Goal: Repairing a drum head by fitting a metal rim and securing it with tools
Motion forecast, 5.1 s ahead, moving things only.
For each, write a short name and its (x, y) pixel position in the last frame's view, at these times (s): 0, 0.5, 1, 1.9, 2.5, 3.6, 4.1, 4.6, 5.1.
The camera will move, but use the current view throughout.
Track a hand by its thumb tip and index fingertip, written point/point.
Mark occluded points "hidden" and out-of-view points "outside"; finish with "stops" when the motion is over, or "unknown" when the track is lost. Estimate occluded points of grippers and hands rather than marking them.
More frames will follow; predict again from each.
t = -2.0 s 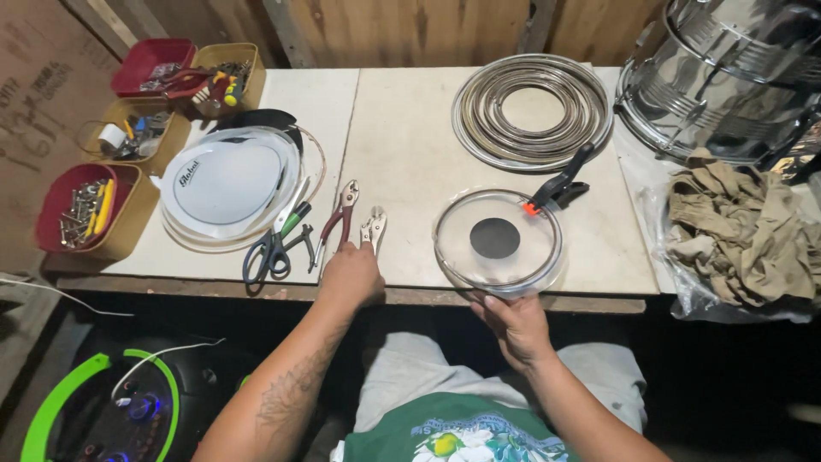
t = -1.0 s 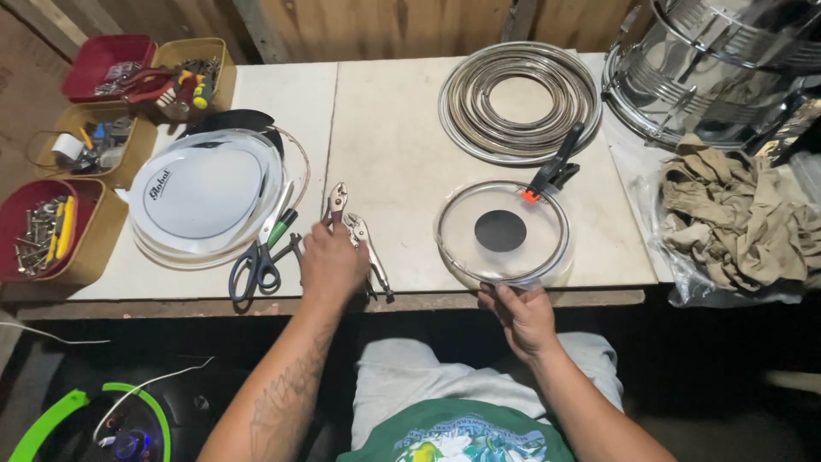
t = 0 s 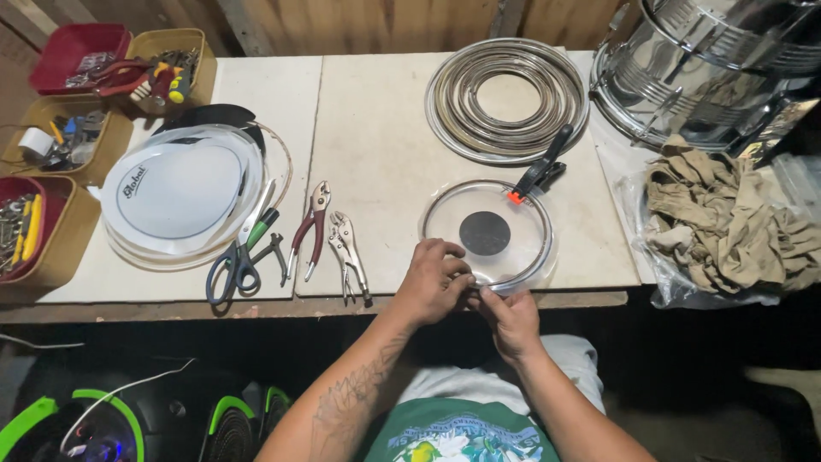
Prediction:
silver locking pliers: (348, 254) (348, 254) (348, 254) (348, 254) (348, 254) (296, 258) (366, 309) (437, 344) (436, 287)
left hand: (472, 277)/(467, 275) (466, 281)/(462, 280) (464, 286)/(465, 279) (471, 274)/(464, 280) (439, 264)/(431, 252) (343, 283)/(311, 253) (373, 339)/(369, 291) (401, 384)/(447, 328) (436, 341)/(443, 274)
right hand: (478, 289)/(486, 272) (504, 275)/(495, 289) (504, 277)/(497, 291) (476, 275)/(478, 281) (478, 279)/(478, 288) (487, 278)/(487, 287) stops

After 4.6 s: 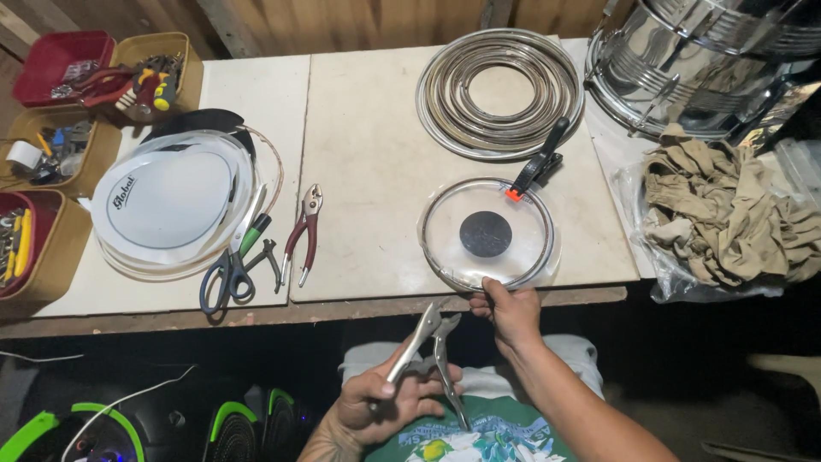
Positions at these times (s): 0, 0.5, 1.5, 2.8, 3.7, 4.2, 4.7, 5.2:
silver locking pliers: (428, 352) (428, 291) (448, 279) (447, 333) (456, 332) (459, 333) stops
left hand: (393, 393)/(440, 333) (430, 345)/(436, 276) (451, 319)/(464, 271) (441, 382)/(463, 310) (451, 378)/(471, 308) (459, 381)/(470, 308) (461, 378)/(473, 308) (464, 373)/(480, 313)
right hand: (484, 279)/(483, 285) (484, 279)/(483, 284) (468, 284)/(478, 291) (478, 280)/(481, 287) stops

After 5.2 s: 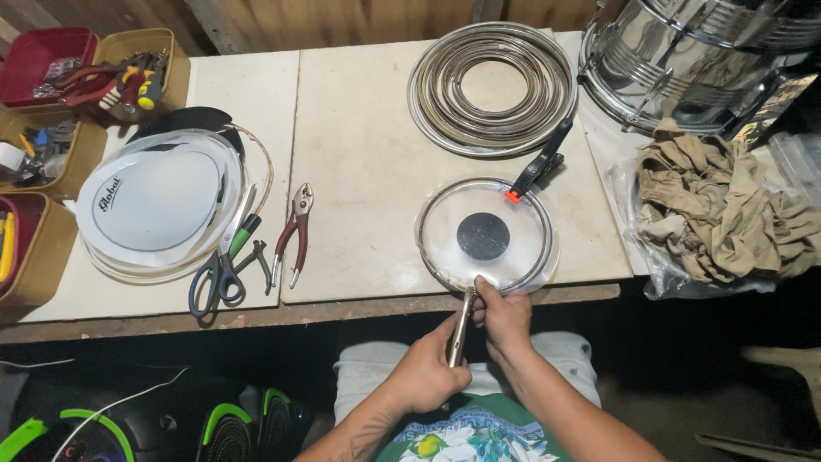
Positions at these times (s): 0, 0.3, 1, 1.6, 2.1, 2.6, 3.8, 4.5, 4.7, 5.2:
left hand: (461, 375)/(476, 314) (461, 371)/(481, 313) (453, 380)/(466, 321) (460, 377)/(459, 366) stops
right hand: (478, 278)/(479, 290) (477, 277)/(478, 293) (478, 278)/(478, 291) (479, 278)/(479, 290) (477, 278)/(478, 293) (477, 279)/(476, 294) (475, 282)/(473, 294) (477, 282)/(473, 294) (477, 283)/(475, 294) (479, 295)/(473, 297)

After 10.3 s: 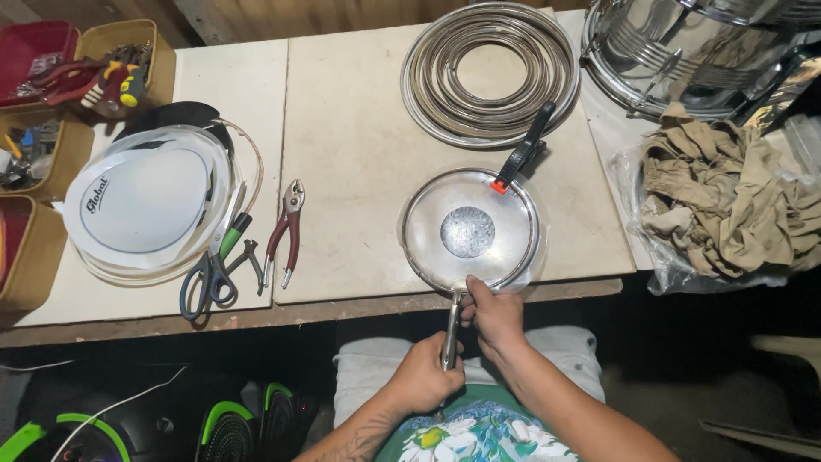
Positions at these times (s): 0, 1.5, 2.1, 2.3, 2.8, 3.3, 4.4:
silver locking pliers: (450, 338) (438, 340) (430, 346) (435, 347) stops
left hand: (458, 368)/(460, 357) (447, 378)/(450, 364) (433, 414)/(446, 344) (433, 408)/(450, 340) (432, 406)/(450, 343) (433, 405)/(450, 344) (439, 404)/(454, 353)

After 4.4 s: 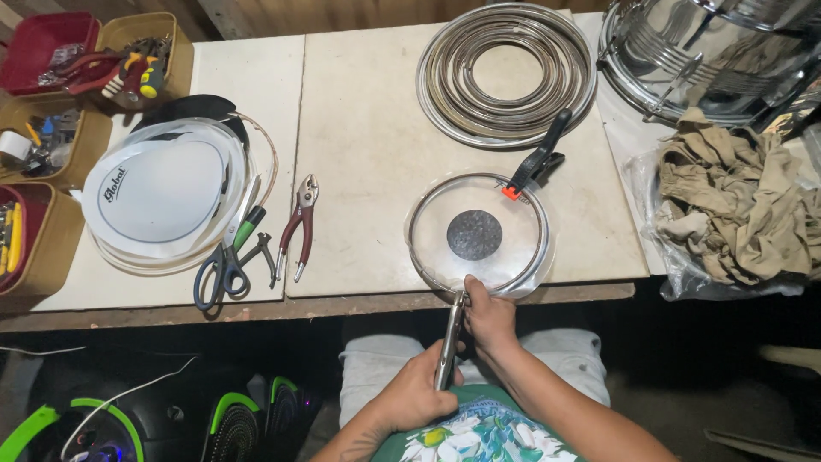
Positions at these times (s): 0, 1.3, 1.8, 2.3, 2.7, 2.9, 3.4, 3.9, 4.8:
left hand: (449, 402)/(465, 352) (453, 395)/(462, 369) (447, 392)/(460, 364) (452, 389)/(461, 366) (451, 392)/(460, 366) (452, 389)/(459, 367) (454, 393)/(459, 368) (451, 395)/(460, 368) (437, 401)/(454, 360)
right hand: (469, 277)/(475, 300) (469, 279)/(475, 295) (463, 293)/(466, 316) (464, 296)/(466, 316) (462, 291)/(465, 309) (462, 295)/(464, 320) stops

